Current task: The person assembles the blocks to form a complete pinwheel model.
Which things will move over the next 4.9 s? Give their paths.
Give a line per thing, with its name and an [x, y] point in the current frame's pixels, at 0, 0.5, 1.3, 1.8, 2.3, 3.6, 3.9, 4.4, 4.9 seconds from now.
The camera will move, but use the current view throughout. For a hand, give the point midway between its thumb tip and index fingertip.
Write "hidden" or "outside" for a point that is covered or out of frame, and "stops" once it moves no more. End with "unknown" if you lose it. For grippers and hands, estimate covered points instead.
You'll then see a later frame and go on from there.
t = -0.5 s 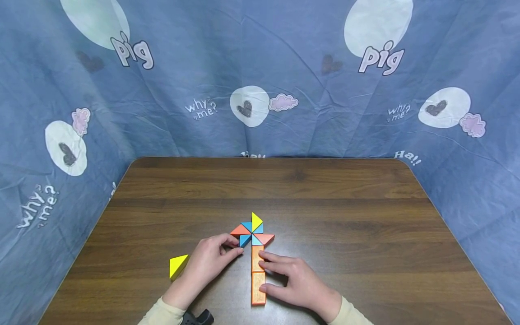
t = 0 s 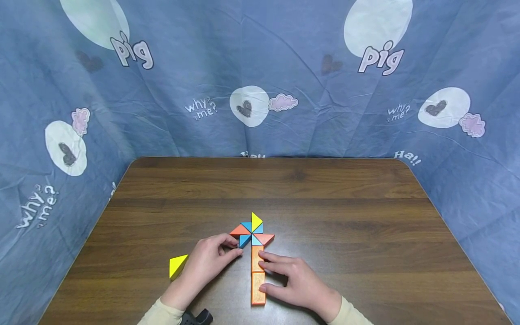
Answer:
yellow triangular block: [176, 265] [176, 265] [178, 264] [179, 261] [206, 252] [241, 253] stops
left hand: [233, 247] [193, 240] [167, 265] [170, 265] [195, 257] [232, 258] stops

